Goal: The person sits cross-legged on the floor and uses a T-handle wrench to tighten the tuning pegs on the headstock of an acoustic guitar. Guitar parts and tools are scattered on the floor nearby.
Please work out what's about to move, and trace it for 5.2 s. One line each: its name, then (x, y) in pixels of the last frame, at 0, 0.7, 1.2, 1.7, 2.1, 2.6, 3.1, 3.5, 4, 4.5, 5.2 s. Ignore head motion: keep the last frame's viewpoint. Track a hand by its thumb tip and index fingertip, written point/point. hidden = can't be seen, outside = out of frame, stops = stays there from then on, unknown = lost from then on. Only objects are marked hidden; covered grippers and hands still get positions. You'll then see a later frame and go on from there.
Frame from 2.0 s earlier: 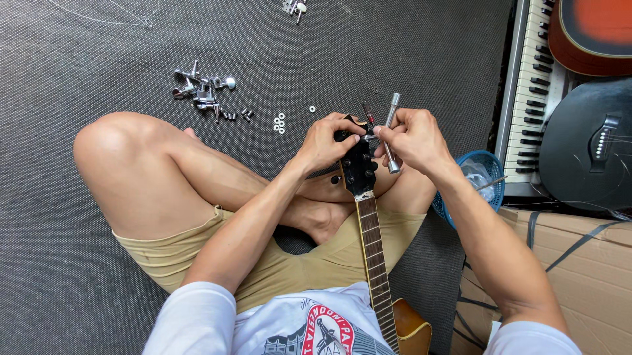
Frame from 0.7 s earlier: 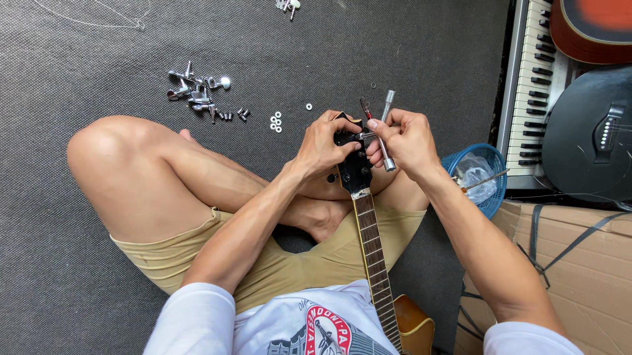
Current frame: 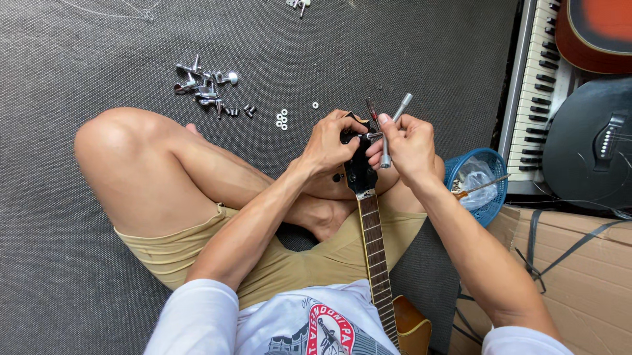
silver three-way socket wrench: (386, 132) (385, 132) (377, 129) (371, 137) (380, 144) (380, 132) (384, 135) (387, 133) (390, 132) (385, 133) (381, 133)
acoustic guitar with black headstock: (373, 242) (372, 243) (372, 244) (373, 244) (378, 240) (381, 232) (385, 231) (387, 231) (390, 230) (387, 232) (384, 231)
left hand: (357, 139)/(363, 132) (355, 138)/(361, 134) (356, 140)/(363, 132) (365, 149)/(371, 129) (372, 139)/(374, 134) (369, 141)/(368, 135) (372, 141)/(379, 122) (373, 139)/(379, 132) (378, 139)/(380, 133) stops
right hand: (382, 114)/(381, 134) (372, 122)/(377, 139) (378, 130)/(381, 139) (372, 137)/(377, 130) (382, 137)/(373, 122) (367, 140)/(378, 136) (376, 136)/(376, 130) (376, 135)/(385, 132) (384, 133)/(385, 133) (377, 134)/(380, 133) (375, 133)/(378, 135)

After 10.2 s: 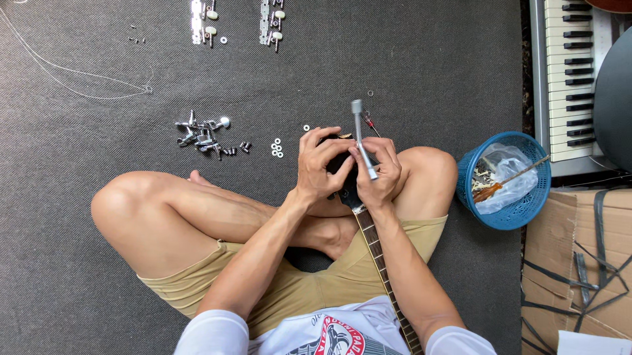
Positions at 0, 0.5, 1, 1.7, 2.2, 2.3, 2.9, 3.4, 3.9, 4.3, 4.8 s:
silver three-way socket wrench: (359, 145) (356, 150) (355, 149) (357, 150) (354, 149) (356, 147) (356, 148) (354, 151) (355, 148) (350, 151) (411, 152)
right hand: (353, 147)/(358, 148) (349, 149)/(351, 150) (351, 149)/(353, 150) (345, 148)/(354, 149) (345, 146)/(352, 148) (349, 148)/(354, 150) (345, 148)/(353, 146) (348, 148)/(352, 150) (346, 148)/(353, 150) (342, 149)/(351, 150) (401, 151)/(397, 148)

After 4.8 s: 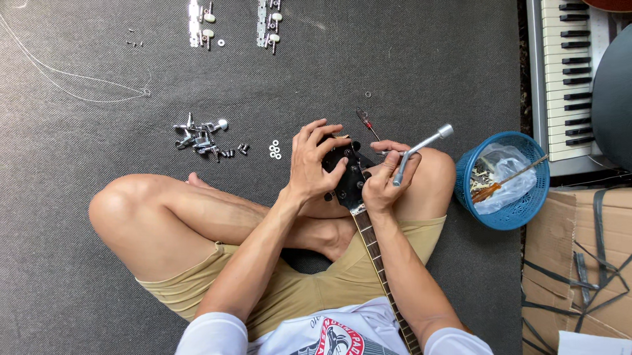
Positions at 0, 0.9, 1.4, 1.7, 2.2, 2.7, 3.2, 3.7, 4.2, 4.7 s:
silver three-way socket wrench: (409, 153) (359, 164) (349, 151) (350, 151) (347, 145) (344, 150) (338, 156) (334, 163) (371, 148) (428, 154)
small dark tuning peg bushing: hidden hidden hidden hidden hidden hidden hidden hidden (303, 151) (299, 176)
left hand: (346, 160)/(347, 143) (327, 133)/(327, 128) (321, 137)/(321, 133) (320, 140)/(321, 136) (322, 143)/(321, 138) (322, 142)/(323, 137) (326, 151)/(331, 150) (326, 153)/(333, 162) (299, 155)/(304, 153) (293, 177)/(296, 172)
right hand: (399, 151)/(394, 149) (345, 159)/(351, 148) (350, 158)/(355, 152) (348, 158)/(354, 153) (346, 158)/(352, 151) (347, 163)/(351, 151) (326, 160)/(334, 152) (332, 166)/(334, 156) (357, 158)/(363, 150) (434, 156)/(426, 141)

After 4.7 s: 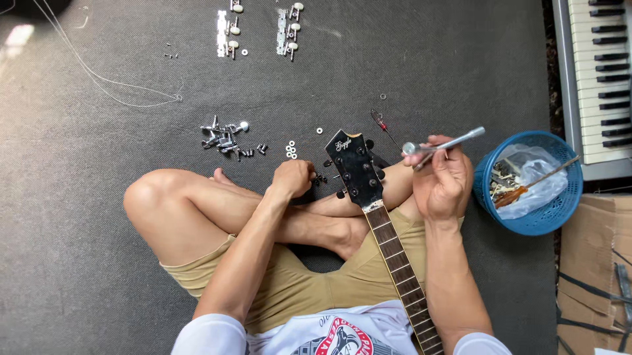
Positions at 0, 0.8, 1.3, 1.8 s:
silver three-way socket wrench: (434, 150) (411, 174) (374, 162) (372, 169)
acoustic guitar with black headstock: (391, 247) (391, 247) (378, 246) (371, 248)
left hand: (308, 178)/(311, 173) (316, 146)/(309, 148) (350, 163)/(337, 147) (343, 161)/(321, 141)
right hand: (440, 152)/(432, 137) (444, 133)/(416, 152) (372, 113)/(360, 146) (394, 125)/(368, 144)

